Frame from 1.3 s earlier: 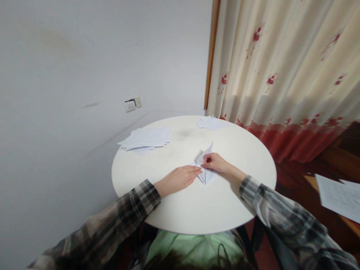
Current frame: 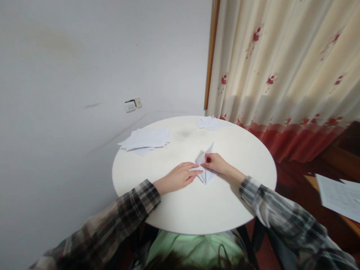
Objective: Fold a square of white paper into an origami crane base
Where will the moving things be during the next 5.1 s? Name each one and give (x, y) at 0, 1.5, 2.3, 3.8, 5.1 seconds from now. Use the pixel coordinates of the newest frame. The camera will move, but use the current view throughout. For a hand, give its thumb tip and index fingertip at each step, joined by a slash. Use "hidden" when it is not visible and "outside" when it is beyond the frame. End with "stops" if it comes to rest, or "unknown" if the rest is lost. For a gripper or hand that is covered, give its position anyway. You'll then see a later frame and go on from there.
left hand: (195, 176)/(203, 173) (195, 177)/(204, 171) (195, 175)/(201, 168) (196, 187)/(205, 186) (197, 181)/(203, 182)

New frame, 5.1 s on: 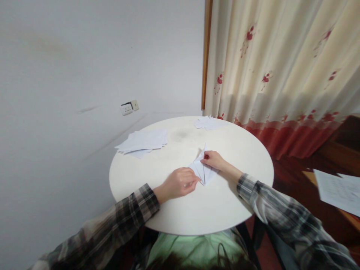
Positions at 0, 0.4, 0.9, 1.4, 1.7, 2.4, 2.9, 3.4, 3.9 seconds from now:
folded white origami paper: (202, 167) (201, 179) stops
left hand: (196, 182)/(201, 183) (197, 173)/(196, 160) (200, 174)/(195, 171) stops
right hand: (202, 161)/(203, 161) (200, 172)/(202, 173) (193, 165)/(201, 171) (195, 163)/(201, 170) (194, 162)/(202, 169) (197, 155)/(201, 162) (200, 153)/(201, 159) (200, 155)/(202, 149) (197, 167)/(198, 158)

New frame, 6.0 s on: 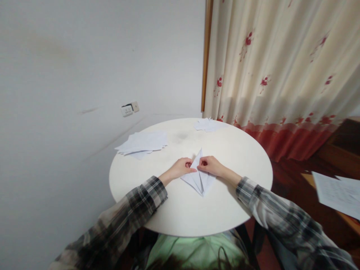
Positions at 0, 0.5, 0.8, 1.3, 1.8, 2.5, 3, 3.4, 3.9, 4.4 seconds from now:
left hand: (197, 171)/(194, 169) (197, 171)/(193, 169) (197, 169)/(192, 169) (197, 168)/(192, 169) (199, 167)/(192, 167) (196, 153)/(198, 154) (194, 153)/(196, 153) (194, 152)/(196, 151) (191, 151)/(195, 151) (194, 148)/(198, 149)
right hand: (199, 168)/(201, 169) (199, 168)/(201, 168) (199, 168)/(201, 169) (199, 160)/(202, 153) (197, 163)/(198, 155) (195, 167)/(196, 156) (195, 167)/(196, 157) (197, 162)/(197, 153) (197, 161)/(195, 153) (194, 165)/(196, 153)

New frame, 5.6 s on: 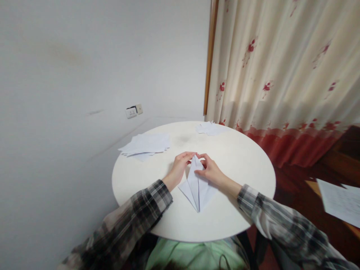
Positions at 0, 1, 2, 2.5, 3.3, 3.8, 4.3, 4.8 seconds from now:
folded white origami paper: (197, 184) (196, 184) (191, 191) (192, 187) (194, 186) (198, 185) (199, 181) (198, 179)
left hand: (195, 154)/(197, 155) (196, 156)/(196, 158) (201, 163)/(201, 163) (202, 165)/(201, 167) (202, 165)/(200, 169) (201, 162)/(203, 167) (202, 163)/(203, 167) (201, 164)/(198, 166)
right hand: (196, 172)/(196, 160) (195, 174)/(196, 160) (200, 158)/(200, 160) (203, 156)/(204, 158) (199, 159)/(202, 162) (201, 157)/(203, 160) (205, 155)/(205, 157) (206, 153)/(206, 156)

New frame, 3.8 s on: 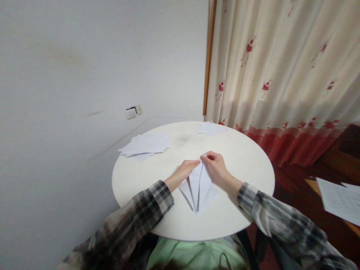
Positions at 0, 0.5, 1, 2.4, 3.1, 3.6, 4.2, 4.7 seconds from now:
left hand: (202, 162)/(204, 167) (202, 163)/(203, 167) (201, 164)/(199, 166) (197, 171)/(200, 170) (199, 180)/(205, 176) (199, 180)/(207, 180) (195, 204)/(206, 204) (191, 198)/(195, 178)
right hand: (202, 157)/(203, 160) (205, 155)/(205, 157) (206, 153)/(207, 156) (205, 170)/(203, 171) (204, 168)/(197, 165) (204, 164)/(198, 160) (206, 164)/(204, 163) (211, 159)/(212, 162)

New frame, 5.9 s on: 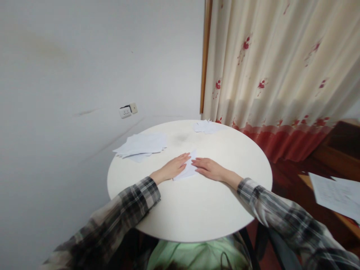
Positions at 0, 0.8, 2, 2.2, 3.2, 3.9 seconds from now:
left hand: (186, 164)/(192, 157) (186, 164)/(187, 158) (196, 174)/(194, 159) (196, 175)/(194, 159) (188, 180)/(192, 160) (185, 172)/(193, 159)
right hand: (197, 171)/(191, 165) (208, 184)/(195, 184) (201, 166)/(199, 150) (199, 166)/(194, 156) (199, 177)/(193, 164) (199, 177)/(194, 162)

